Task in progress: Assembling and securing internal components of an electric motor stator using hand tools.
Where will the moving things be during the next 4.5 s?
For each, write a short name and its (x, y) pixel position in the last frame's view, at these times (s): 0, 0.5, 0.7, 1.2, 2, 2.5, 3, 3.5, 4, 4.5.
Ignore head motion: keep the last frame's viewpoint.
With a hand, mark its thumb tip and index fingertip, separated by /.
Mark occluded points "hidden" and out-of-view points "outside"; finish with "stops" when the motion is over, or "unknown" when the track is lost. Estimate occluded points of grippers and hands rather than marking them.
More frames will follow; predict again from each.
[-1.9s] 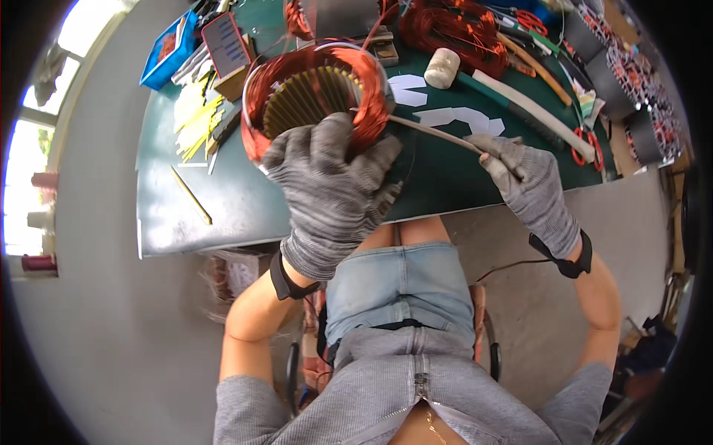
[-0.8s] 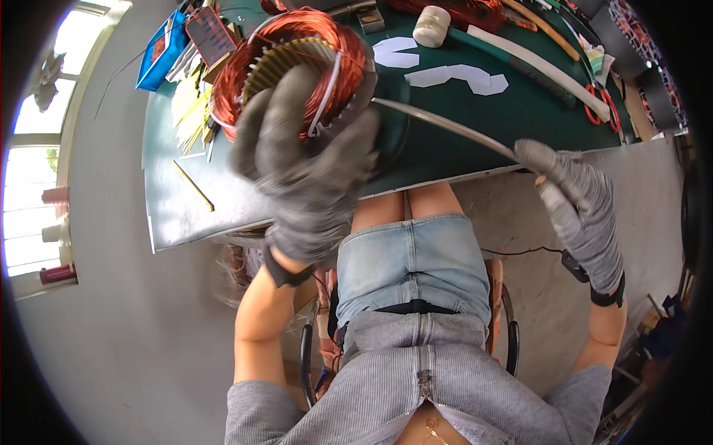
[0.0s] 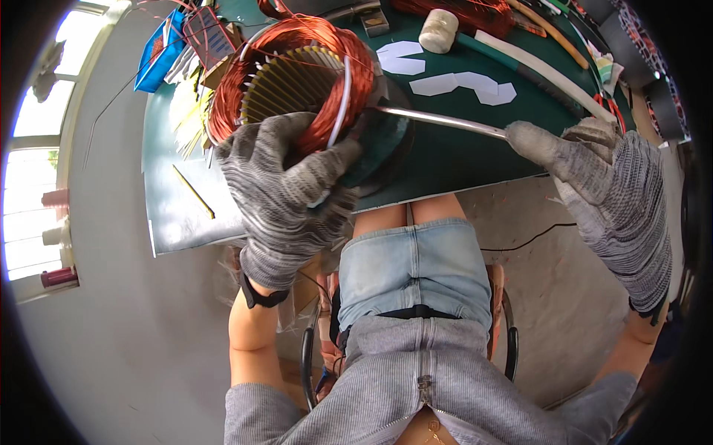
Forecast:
copper-wound motor stator: (296, 91) (290, 96) (283, 100) (292, 97) (317, 97) (305, 91) (287, 99) (297, 94) (315, 97) (298, 90)
thin metal rod tool: (457, 123) (457, 96) (486, 92) (454, 90) (453, 144) (455, 118) (477, 100) (457, 87) (459, 156) (451, 147)
left hand: (337, 169)/(350, 152) (384, 160)/(390, 118) (302, 139)/(291, 103) (374, 150)/(380, 124) (348, 176)/(343, 152) (363, 155)/(365, 131) (287, 135)/(281, 133) (377, 128)/(391, 99) (342, 158)/(357, 143) (343, 173)/(359, 134)
right hand: (542, 157)/(518, 131) (498, 112)/(497, 114) (504, 101)/(521, 117) (484, 114)/(489, 107) (530, 202)/(515, 164) (502, 144)/(481, 113) (488, 115)/(510, 129) (496, 113)/(500, 107) (535, 211)/(528, 184) (512, 185)/(485, 145)

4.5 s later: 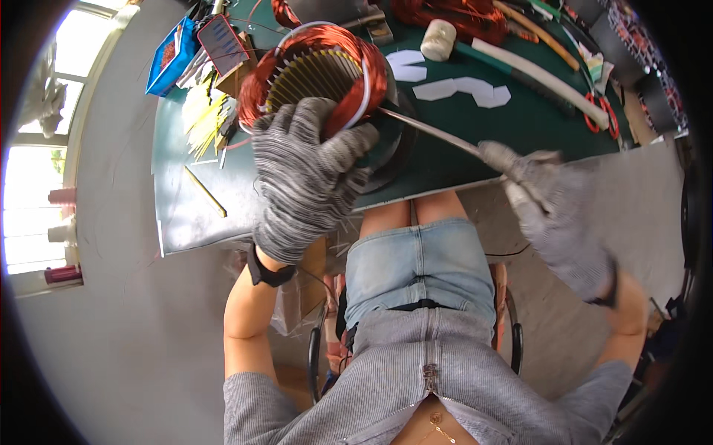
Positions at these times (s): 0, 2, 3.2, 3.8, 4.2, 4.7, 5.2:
thin metal rod tool: (451, 140) (447, 103) (438, 144) (466, 105) (444, 101) (482, 141) (463, 148)
left hand: (356, 166)/(371, 130) (348, 166)/(341, 146) (362, 169)/(369, 140) (324, 126)/(315, 119) (370, 130)/(357, 102) (381, 133)/(394, 118) (351, 162)/(357, 134)
right hand: (507, 172)/(481, 137) (477, 118)/(475, 104) (494, 184)/(464, 146) (488, 121)/(502, 137) (475, 118)/(485, 125) (533, 186)/(519, 154) (531, 196)/(511, 165)

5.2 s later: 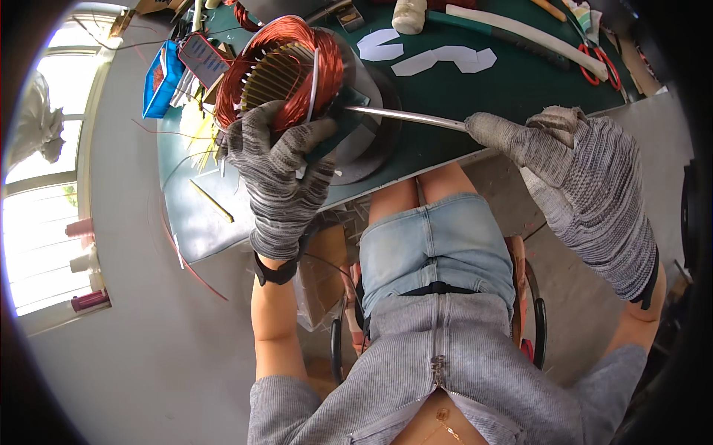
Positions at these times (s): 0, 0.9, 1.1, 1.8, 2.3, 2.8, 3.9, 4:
thin metal rod tool: (421, 119) (442, 81) (464, 69) (455, 41) (521, 8) stops
white insulation paper piece: (412, 65) (412, 65) (412, 65) (412, 65) (412, 65) (412, 65) (347, 225) (316, 220)
white insulation paper piece: (452, 55) (452, 55) (452, 55) (452, 55) (452, 55) (452, 55) (452, 146) (452, 147)
left hand: (330, 153)/(327, 125) (378, 147)/(357, 93) (302, 121)/(288, 110) (281, 173)/(232, 152) (179, 54)/(187, 1) (83, 289)/(46, 282) (356, 210)/(341, 194) (331, 206)/(310, 187)
right hand: (524, 161)/(493, 129) (493, 97)/(483, 92) (487, 77)/(508, 91) (491, 60)/(478, 42) (340, 80)/outside outside (463, 169)/(463, 141) (465, 170)/(464, 143)

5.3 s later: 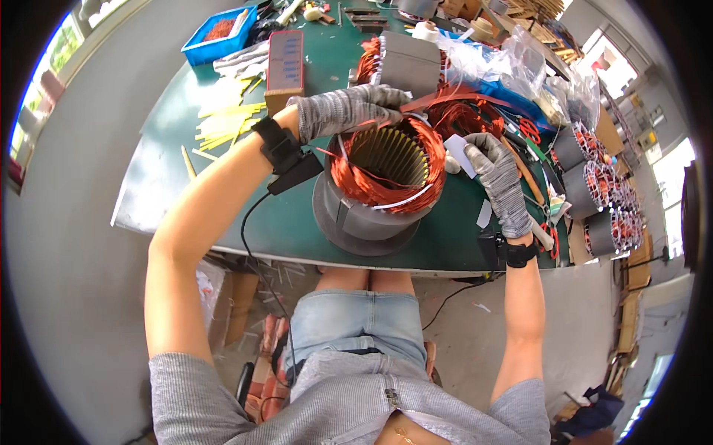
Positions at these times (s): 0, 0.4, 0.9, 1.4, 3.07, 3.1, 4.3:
white insulation paper piece: (459, 152) (452, 140) (450, 146) hidden hidden hidden hidden
left hand: (389, 120)/(410, 106) (396, 113)/(415, 96) (404, 112)/(411, 107) (398, 99)/(410, 88) (379, 101)/(385, 96) (378, 99)/(383, 94) (386, 113)/(395, 103)
right hand: (467, 143)/(463, 141) (462, 132)/(456, 132) (450, 132)/(444, 134) (437, 123)/(431, 122) (422, 114)/(419, 114) stops

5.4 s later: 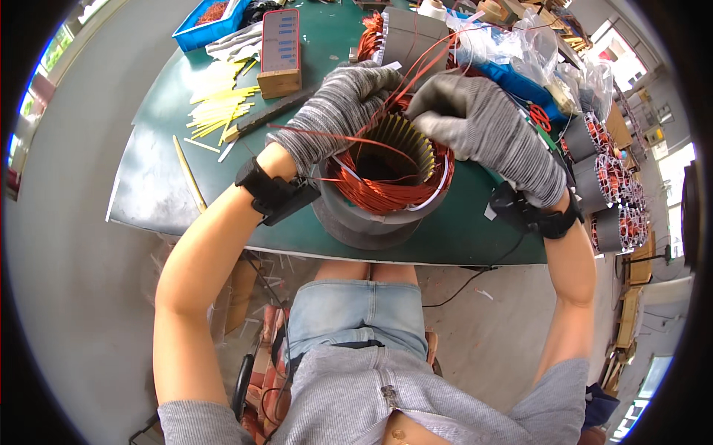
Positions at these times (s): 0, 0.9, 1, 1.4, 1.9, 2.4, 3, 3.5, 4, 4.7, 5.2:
copper-wound motor stator: (388, 167) (397, 167) (399, 167) (389, 163) (389, 155) (365, 168) (366, 166) (384, 164) (377, 160) (367, 154) (360, 161)
white insulation paper piece: (391, 68) (402, 65) (403, 67) (395, 136) (375, 262) (339, 213) (375, 224) (319, 200) (350, 176) hidden hidden
left hand: (388, 99)/(400, 85) (393, 93)/(403, 78) (398, 89)/(407, 75) (385, 97)/(397, 63) (355, 254)/(379, 236) (325, 221)/(344, 205) (364, 244)/(374, 220) (307, 203)/(315, 203) (343, 177)/(338, 188) (311, 111)/(309, 109) (313, 99)/(314, 85)
right hand: (426, 124)/(420, 111) (434, 103)/(428, 99) (433, 102)/(428, 96) (426, 97)/(411, 91) (421, 112)/(398, 86) (409, 171)/(405, 163) (401, 195)/(423, 171) (410, 211)/(425, 188) (400, 203)/(412, 187) (395, 86)/(397, 73) (386, 86)/(381, 85)

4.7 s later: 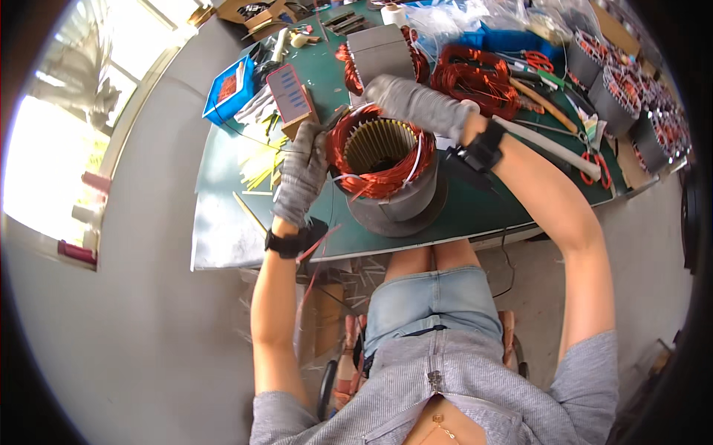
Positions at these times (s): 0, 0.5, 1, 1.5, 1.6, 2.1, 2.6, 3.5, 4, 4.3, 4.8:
copper-wound motor stator: (382, 159) (379, 165) (377, 164) (374, 164) (370, 165) (367, 167) (365, 168) (379, 158) stops
white insulation paper piece: hidden hidden hidden hidden hidden hidden hidden (439, 130) (464, 168) (471, 174) (401, 250)
white insulation paper piece: hidden hidden hidden hidden hidden hidden hidden (442, 142) (460, 181) (480, 222) (501, 199)
left hand: (323, 142)/(322, 140) (319, 133)/(317, 122) (335, 117)/(338, 101) (320, 125)/(323, 108) (316, 129)/(316, 120) (307, 130)/(311, 127) (312, 131)/(305, 121) (263, 233)/(291, 211) (363, 317)/(374, 310) (470, 234)/(466, 197) (387, 255)/(386, 248)
right hand: (374, 98)/(374, 86) (367, 100)/(368, 100) (371, 108)/(361, 98) (353, 116)/(344, 113) (354, 116)/(343, 113) (354, 115)/(343, 112) (344, 115)/(332, 112) (473, 135)/(464, 122) (470, 201)/(466, 175) (492, 237)/(488, 218) (512, 215)/(503, 198)

